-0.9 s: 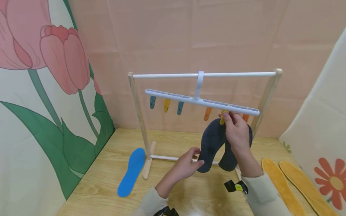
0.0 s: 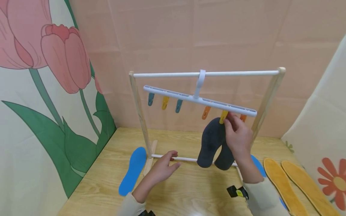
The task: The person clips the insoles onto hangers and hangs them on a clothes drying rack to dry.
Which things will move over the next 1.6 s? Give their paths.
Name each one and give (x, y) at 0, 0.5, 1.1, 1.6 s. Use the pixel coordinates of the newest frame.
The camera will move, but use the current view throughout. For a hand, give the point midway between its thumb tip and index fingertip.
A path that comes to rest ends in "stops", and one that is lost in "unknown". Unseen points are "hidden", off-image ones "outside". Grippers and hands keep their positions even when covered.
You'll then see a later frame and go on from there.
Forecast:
left hand: (188, 158) (170, 160) (147, 163) (144, 165)
right hand: (235, 114) (239, 119) (222, 115) (214, 108)

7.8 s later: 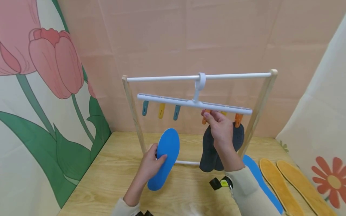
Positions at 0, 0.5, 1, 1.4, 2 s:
blue insole: (165, 159) (171, 158) (175, 155) (180, 154) (184, 153)
left hand: (174, 151) (179, 149) (184, 147) (188, 146) (191, 144)

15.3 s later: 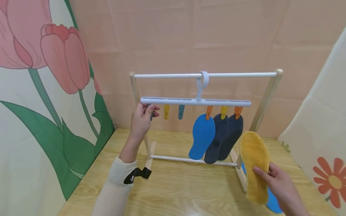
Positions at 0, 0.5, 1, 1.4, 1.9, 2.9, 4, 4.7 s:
yellow fleece insole: hidden (248, 166) (241, 167) (233, 166) (215, 164) (188, 158) (170, 154) (166, 152)

